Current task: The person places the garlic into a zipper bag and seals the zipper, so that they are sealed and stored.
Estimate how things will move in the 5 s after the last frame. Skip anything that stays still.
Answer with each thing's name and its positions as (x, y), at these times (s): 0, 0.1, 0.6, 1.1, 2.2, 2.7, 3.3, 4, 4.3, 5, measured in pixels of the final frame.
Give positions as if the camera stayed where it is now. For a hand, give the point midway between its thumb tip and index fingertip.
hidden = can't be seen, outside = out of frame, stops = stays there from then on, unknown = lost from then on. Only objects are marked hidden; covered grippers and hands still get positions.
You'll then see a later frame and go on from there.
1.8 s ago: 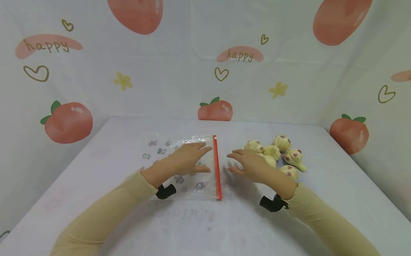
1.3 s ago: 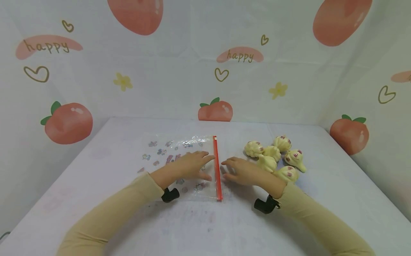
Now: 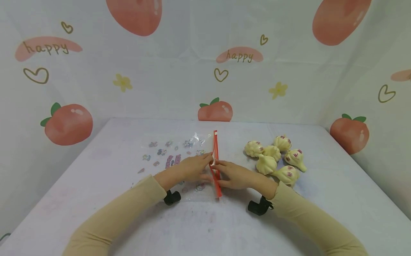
left hand: (211, 174) (211, 175) (208, 167) (203, 159) (199, 154) (201, 155) stops
right hand: (212, 176) (212, 175) (214, 175) (215, 177) (216, 176) (216, 171) (224, 161) (253, 152) (261, 153) (262, 160)

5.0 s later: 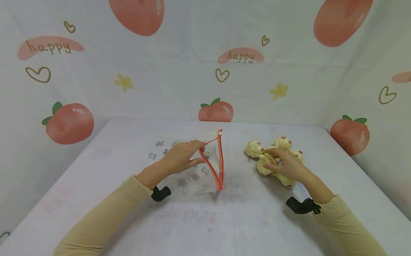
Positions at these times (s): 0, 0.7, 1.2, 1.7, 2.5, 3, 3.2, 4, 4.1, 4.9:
garlic bulb: (266, 165) (266, 166) (265, 166) (264, 162) (256, 157) (248, 156) (246, 156) (234, 156) (234, 156) (225, 158)
right hand: (263, 160) (262, 163) (261, 163) (259, 160) (253, 156) (245, 155) (242, 154) (231, 154) (229, 155) (221, 156)

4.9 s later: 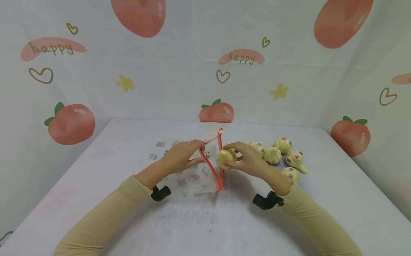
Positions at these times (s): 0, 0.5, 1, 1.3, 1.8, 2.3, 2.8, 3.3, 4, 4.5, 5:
garlic bulb: (225, 159) (222, 160) (219, 161) (217, 161) (215, 163) (210, 164) stops
right hand: (222, 157) (216, 159) (214, 160) (213, 161) (213, 162) (211, 161) (213, 159) (221, 158) (239, 154) (258, 147) (273, 148)

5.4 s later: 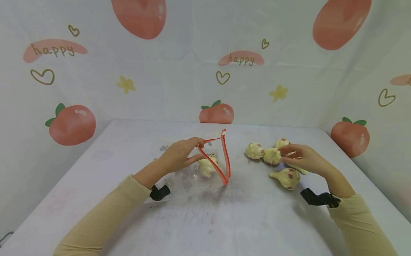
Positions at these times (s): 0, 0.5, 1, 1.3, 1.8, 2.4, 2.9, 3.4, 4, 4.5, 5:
garlic bulb: (288, 178) (288, 178) (287, 178) (287, 178) (285, 177) (276, 170) (270, 166) (265, 164) (259, 161) (252, 159) (244, 158)
right hand: (280, 157) (282, 169) (282, 175) (281, 175) (280, 173) (272, 169) (267, 165) (262, 163) (256, 161) (249, 158) (241, 157)

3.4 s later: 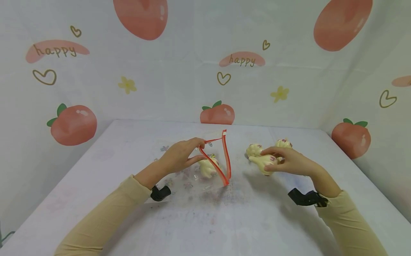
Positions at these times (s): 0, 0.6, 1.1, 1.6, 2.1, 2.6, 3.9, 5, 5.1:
garlic bulb: (266, 164) (260, 161) (253, 160) (245, 159) (239, 158) (235, 158) (225, 156) (218, 159) (218, 159)
right hand: (263, 163) (257, 161) (250, 159) (241, 158) (234, 157) (230, 157) (221, 154) (213, 157) (212, 158)

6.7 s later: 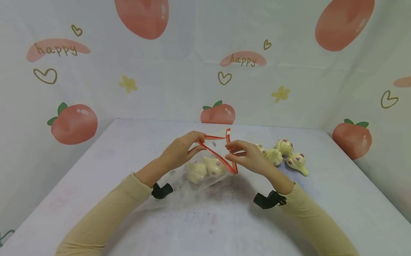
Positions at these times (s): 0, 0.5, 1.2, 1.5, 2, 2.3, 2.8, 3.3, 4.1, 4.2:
right hand: (224, 154) (233, 154) (252, 149) (260, 147) (278, 142) (286, 142) (295, 145) (295, 150) (292, 157) (292, 157)

